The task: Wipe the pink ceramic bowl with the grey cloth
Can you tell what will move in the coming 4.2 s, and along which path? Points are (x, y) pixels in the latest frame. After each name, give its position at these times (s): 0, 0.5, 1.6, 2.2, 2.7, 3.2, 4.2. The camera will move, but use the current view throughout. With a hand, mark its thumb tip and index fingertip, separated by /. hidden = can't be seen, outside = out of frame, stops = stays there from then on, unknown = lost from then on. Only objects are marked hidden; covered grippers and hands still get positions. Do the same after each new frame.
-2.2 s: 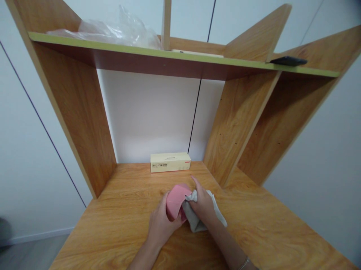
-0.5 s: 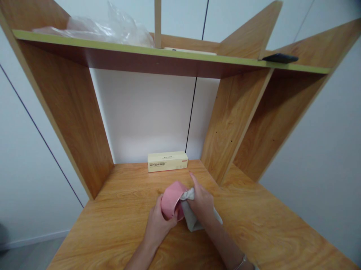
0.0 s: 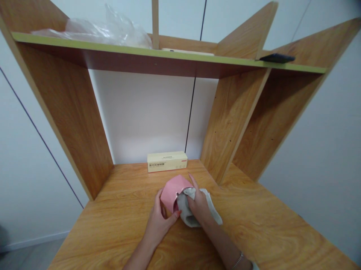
pink ceramic bowl: (175, 194) (174, 202) (171, 199) (145, 186) (155, 183) (179, 192) (200, 187)
grey cloth: (199, 208) (198, 211) (196, 210) (186, 221) (186, 244) stops
left hand: (178, 211)/(166, 190) (175, 212)/(168, 196) (175, 204)/(170, 201) (141, 190)/(145, 203) (149, 188)/(152, 201) (169, 195)/(170, 193) (155, 213)/(161, 208)
right hand: (189, 196)/(185, 177) (189, 194)/(190, 175) (187, 192)/(188, 174) (184, 199)/(178, 189) (177, 220)/(171, 215) (186, 195)/(182, 186) (205, 187)/(203, 184)

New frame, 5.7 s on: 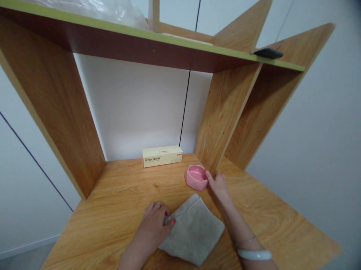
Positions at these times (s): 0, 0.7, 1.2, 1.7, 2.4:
grey cloth: (192, 230) (192, 231) (201, 214) (202, 227) (189, 229)
left hand: (172, 220)/(170, 220) (175, 218)/(176, 224) (168, 228)/(173, 204) (167, 223)/(168, 207) (167, 203)/(163, 212)
right hand: (206, 172)/(208, 171) (205, 213)/(207, 212) (227, 194)/(226, 194) (229, 199)/(232, 195) (172, 241)/(168, 231)

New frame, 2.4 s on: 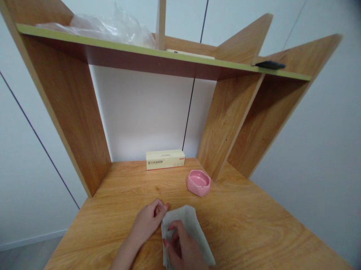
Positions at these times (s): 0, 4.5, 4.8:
grey cloth: (187, 234) (211, 213) (211, 213)
left hand: (167, 206)/(163, 215) (159, 202)/(156, 211) (160, 200)/(157, 210)
right hand: (170, 244)/(167, 234) (187, 254)/(177, 233) (190, 254)/(179, 231)

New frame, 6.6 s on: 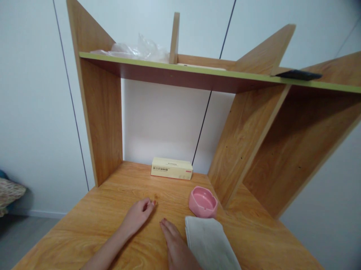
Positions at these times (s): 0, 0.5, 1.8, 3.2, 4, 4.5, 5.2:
left hand: (154, 203)/(149, 214) (154, 203)/(149, 213) (154, 203)/(148, 213) (156, 219)/(153, 229) stops
right hand: (171, 253)/(158, 224) (167, 239)/(155, 227) (175, 260)/(160, 225) (161, 253)/(159, 226) (163, 255)/(159, 227) stops

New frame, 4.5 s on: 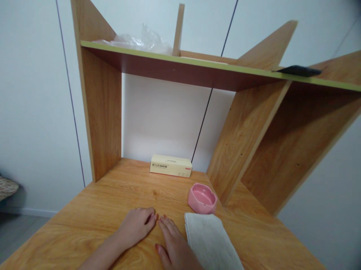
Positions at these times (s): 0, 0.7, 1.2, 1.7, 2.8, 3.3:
right hand: (162, 251)/(158, 223) (162, 252)/(158, 223) (162, 253)/(159, 223) (162, 252)/(158, 223) (160, 254)/(157, 225) (211, 189)/(214, 185)

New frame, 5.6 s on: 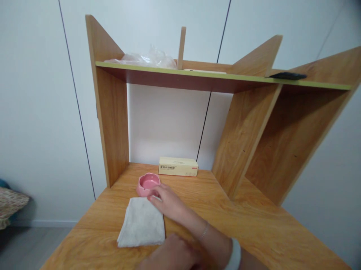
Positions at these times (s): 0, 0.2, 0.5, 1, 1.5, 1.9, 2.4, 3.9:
left hand: (198, 268)/outside (195, 256)/(191, 259) (193, 251)/(196, 251) (198, 261)/(208, 234) (196, 267)/(201, 226) (194, 266)/(197, 231) (195, 266)/(196, 231) (201, 266)/(199, 228)
right hand: (151, 201)/(150, 196) (182, 208)/(181, 198) (189, 219)/(190, 202) (192, 219)/(190, 204) (196, 221)/(190, 204) (194, 219)/(191, 204) stops

